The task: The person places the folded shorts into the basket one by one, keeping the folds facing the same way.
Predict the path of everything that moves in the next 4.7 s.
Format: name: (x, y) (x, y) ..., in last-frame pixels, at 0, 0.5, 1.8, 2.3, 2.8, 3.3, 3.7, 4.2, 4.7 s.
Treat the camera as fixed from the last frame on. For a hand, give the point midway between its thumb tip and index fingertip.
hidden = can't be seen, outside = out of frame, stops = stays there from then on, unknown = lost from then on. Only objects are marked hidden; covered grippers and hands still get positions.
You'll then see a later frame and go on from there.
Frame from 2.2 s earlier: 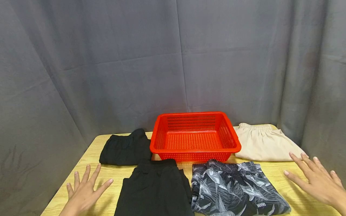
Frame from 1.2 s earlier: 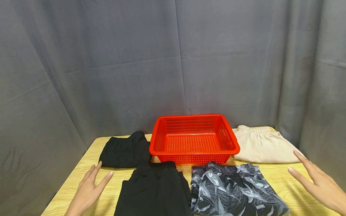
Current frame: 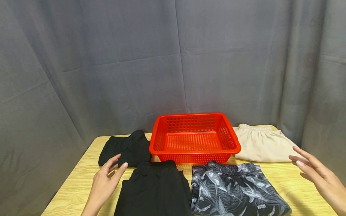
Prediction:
left hand: (128, 155) (133, 155) (155, 157) (167, 160) (177, 162) (187, 167) (193, 171) (198, 173) (201, 174)
right hand: (290, 152) (285, 154) (273, 161) (269, 165) (267, 171) (263, 174) (263, 175) (263, 177) (261, 178)

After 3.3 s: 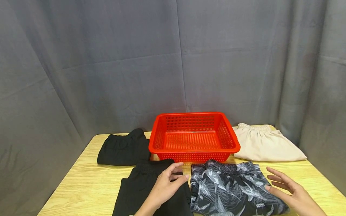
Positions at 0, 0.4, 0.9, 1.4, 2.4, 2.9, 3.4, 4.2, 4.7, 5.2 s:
left hand: (186, 165) (193, 170) (197, 172) (200, 173) (206, 173) (207, 175) (209, 181) stops
right hand: (262, 173) (261, 174) (262, 176) (260, 178) (258, 176) (254, 178) (252, 182) (254, 185) (255, 185) (260, 182)

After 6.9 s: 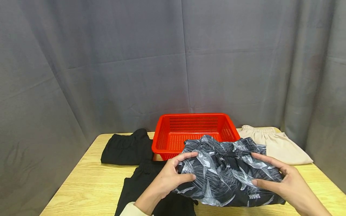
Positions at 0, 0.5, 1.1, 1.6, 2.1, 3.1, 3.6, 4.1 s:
left hand: (197, 162) (196, 160) (196, 159) (196, 159) (195, 158) (195, 156) (195, 155) (195, 154)

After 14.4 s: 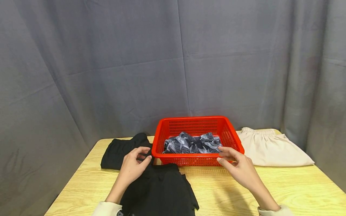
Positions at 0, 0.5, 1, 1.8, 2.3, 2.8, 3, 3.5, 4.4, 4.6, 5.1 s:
left hand: (152, 151) (144, 157) (134, 162) (133, 172) (134, 176) (133, 178) (134, 179) (138, 179) (144, 181) (145, 183) (147, 184)
right hand: (215, 151) (209, 161) (202, 164) (191, 172) (188, 178) (185, 180) (183, 181) (181, 182) (177, 188) stops

